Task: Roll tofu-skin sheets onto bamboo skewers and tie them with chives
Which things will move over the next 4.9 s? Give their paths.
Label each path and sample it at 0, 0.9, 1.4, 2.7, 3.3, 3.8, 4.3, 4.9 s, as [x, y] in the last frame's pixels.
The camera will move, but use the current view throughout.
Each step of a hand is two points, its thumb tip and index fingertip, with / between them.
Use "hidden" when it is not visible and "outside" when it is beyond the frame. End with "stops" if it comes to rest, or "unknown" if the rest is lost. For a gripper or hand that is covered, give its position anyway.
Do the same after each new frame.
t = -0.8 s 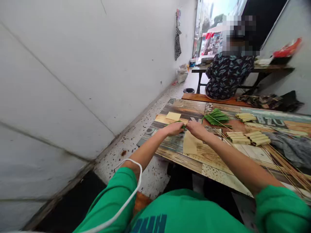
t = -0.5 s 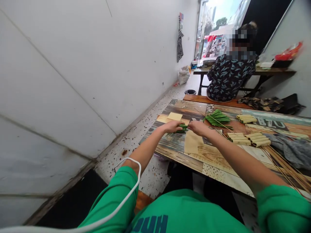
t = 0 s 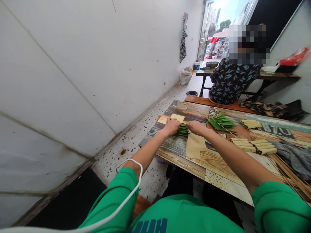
tofu-skin sheet: [193, 148] [193, 148] [193, 148] [193, 148] [195, 151] [194, 152] [194, 153] [194, 156]
small bunch of chives: [183, 127] [197, 134] [196, 140] [196, 151] [194, 150] hidden hidden hidden
left hand: [179, 127]/[180, 128] [193, 131]/[194, 132] [195, 139]/[200, 138] [194, 152]/[195, 149] [194, 151]/[193, 153] [193, 156]/[191, 160] stops
right hand: [186, 127]/[187, 129] [192, 132]/[196, 136] unknown

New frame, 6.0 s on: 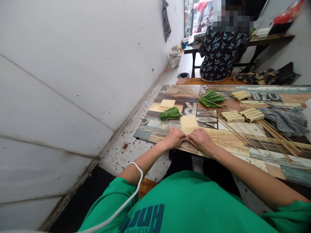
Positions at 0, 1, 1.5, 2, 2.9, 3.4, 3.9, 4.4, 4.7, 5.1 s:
bamboo skewer: hidden hidden hidden [228, 132] [233, 129] [226, 128] [207, 154] [203, 150] stops
left hand: [186, 138]/[183, 140] [186, 137]/[184, 139] [187, 135]/[184, 137] [188, 135]/[186, 137] [191, 137]/[188, 138] stops
right hand: [187, 139]/[189, 139] [187, 138]/[190, 139] [187, 136]/[188, 136] [188, 136]/[188, 136] [236, 129]/[238, 132] [231, 130]/[231, 132] [217, 170]/[209, 161] [212, 165]/[204, 157] stops

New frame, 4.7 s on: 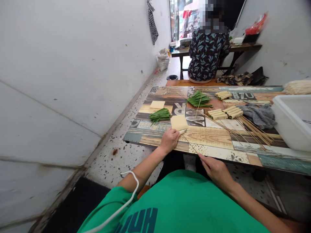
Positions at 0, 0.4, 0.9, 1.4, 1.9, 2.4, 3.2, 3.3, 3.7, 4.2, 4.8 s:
tofu-skin sheet: [182, 132] [182, 132] [182, 132] [182, 132] [182, 131] [182, 132] [216, 125] [214, 126] [211, 126] stops
bamboo skewer: [193, 147] [193, 147] [193, 147] [192, 146] [192, 145] [187, 139] [222, 131] [226, 130] [226, 135] stops
left hand: [181, 134]/[179, 136] [181, 134]/[179, 136] [181, 134]/[179, 137] [180, 133]/[179, 137] [180, 134]/[179, 137] [180, 133]/[179, 137] [215, 129]/[212, 126] [209, 132]/[207, 126] [171, 129]/[172, 129] [172, 127]/[172, 129] [176, 131]/[175, 132]
right hand: [203, 161]/[195, 154] [203, 161]/[195, 154] [202, 160]/[195, 155] [201, 157]/[196, 151] [199, 157]/[196, 151] [195, 148]/[189, 144] unknown

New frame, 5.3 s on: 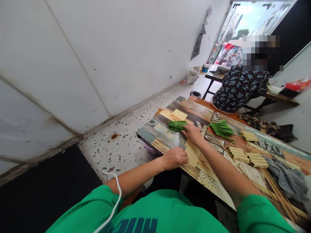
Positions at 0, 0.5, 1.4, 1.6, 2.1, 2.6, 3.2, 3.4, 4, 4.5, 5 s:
small bunch of chives: [181, 126] [181, 125] [189, 133] [190, 135] [194, 139] [197, 140] [196, 148] [194, 152] [193, 158] [191, 159] [190, 159]
left hand: [189, 161]/[185, 161] [178, 126]/[180, 124] [190, 128]/[193, 130] [193, 128]/[197, 129] [195, 131]/[200, 133] [199, 134]/[204, 133] [194, 148]/[199, 149] [193, 152]/[196, 151] [190, 158]/[192, 157] [189, 159]/[188, 161] [190, 162]/[188, 161]
right hand: [183, 130]/[183, 129] [184, 126]/[184, 128] [189, 130]/[190, 131] [191, 130]/[191, 131] [195, 132]/[193, 134] [199, 135]/[197, 137] [197, 147]/[199, 149] [197, 154]/[200, 155] [195, 161]/[193, 164] [193, 163]/[189, 163] [191, 162]/[189, 166]

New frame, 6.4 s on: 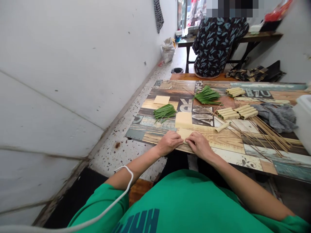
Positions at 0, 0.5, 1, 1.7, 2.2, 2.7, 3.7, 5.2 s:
tofu-skin sheet: [222, 127] [222, 127] [222, 127] [222, 127] [222, 127] [222, 127] [222, 127] [205, 147]
tofu-skin sheet: [184, 136] [186, 137] [187, 137] [187, 137] [187, 135] [187, 133] [188, 130] [192, 132]
bamboo skewer: [240, 138] [240, 138] [240, 138] [240, 138] [240, 138] [240, 138] [240, 138] [214, 151]
left hand: [184, 143]/[182, 143] [184, 142]/[184, 141] [187, 141]/[184, 143] [187, 140]/[182, 143] [187, 140]/[184, 141] [186, 137]/[184, 139] [186, 131]/[186, 131] [186, 133]/[187, 134]
right hand: [187, 139]/[186, 143] [185, 143]/[186, 146] [187, 143]/[187, 144] [187, 142]/[188, 144] [187, 140]/[190, 143] [188, 137]/[191, 141] [189, 133]/[190, 135] [216, 154]/[212, 153]

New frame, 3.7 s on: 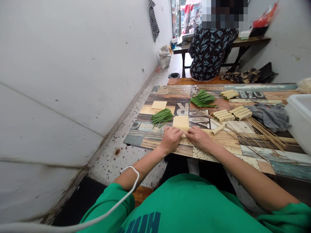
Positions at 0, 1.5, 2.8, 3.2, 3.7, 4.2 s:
tofu-skin sheet: [219, 129] [202, 149] [190, 139] [193, 139] [225, 132] [224, 132]
tofu-skin sheet: [184, 133] [188, 135] [188, 135] [190, 137] [223, 129] [221, 130]
bamboo skewer: [236, 140] [210, 153] [194, 141] [198, 142] [230, 136] [238, 137]
left hand: [183, 134]/[183, 134] [183, 137]/[184, 137] [184, 139]/[185, 141] [191, 144]/[189, 139] [223, 138]/[220, 132] [163, 130]/[165, 130]
right hand: [186, 137]/[187, 138] [213, 156]/[209, 155] [198, 142]/[194, 144] [198, 144]/[195, 144] [232, 136]/[229, 138] [178, 129]/[179, 126]

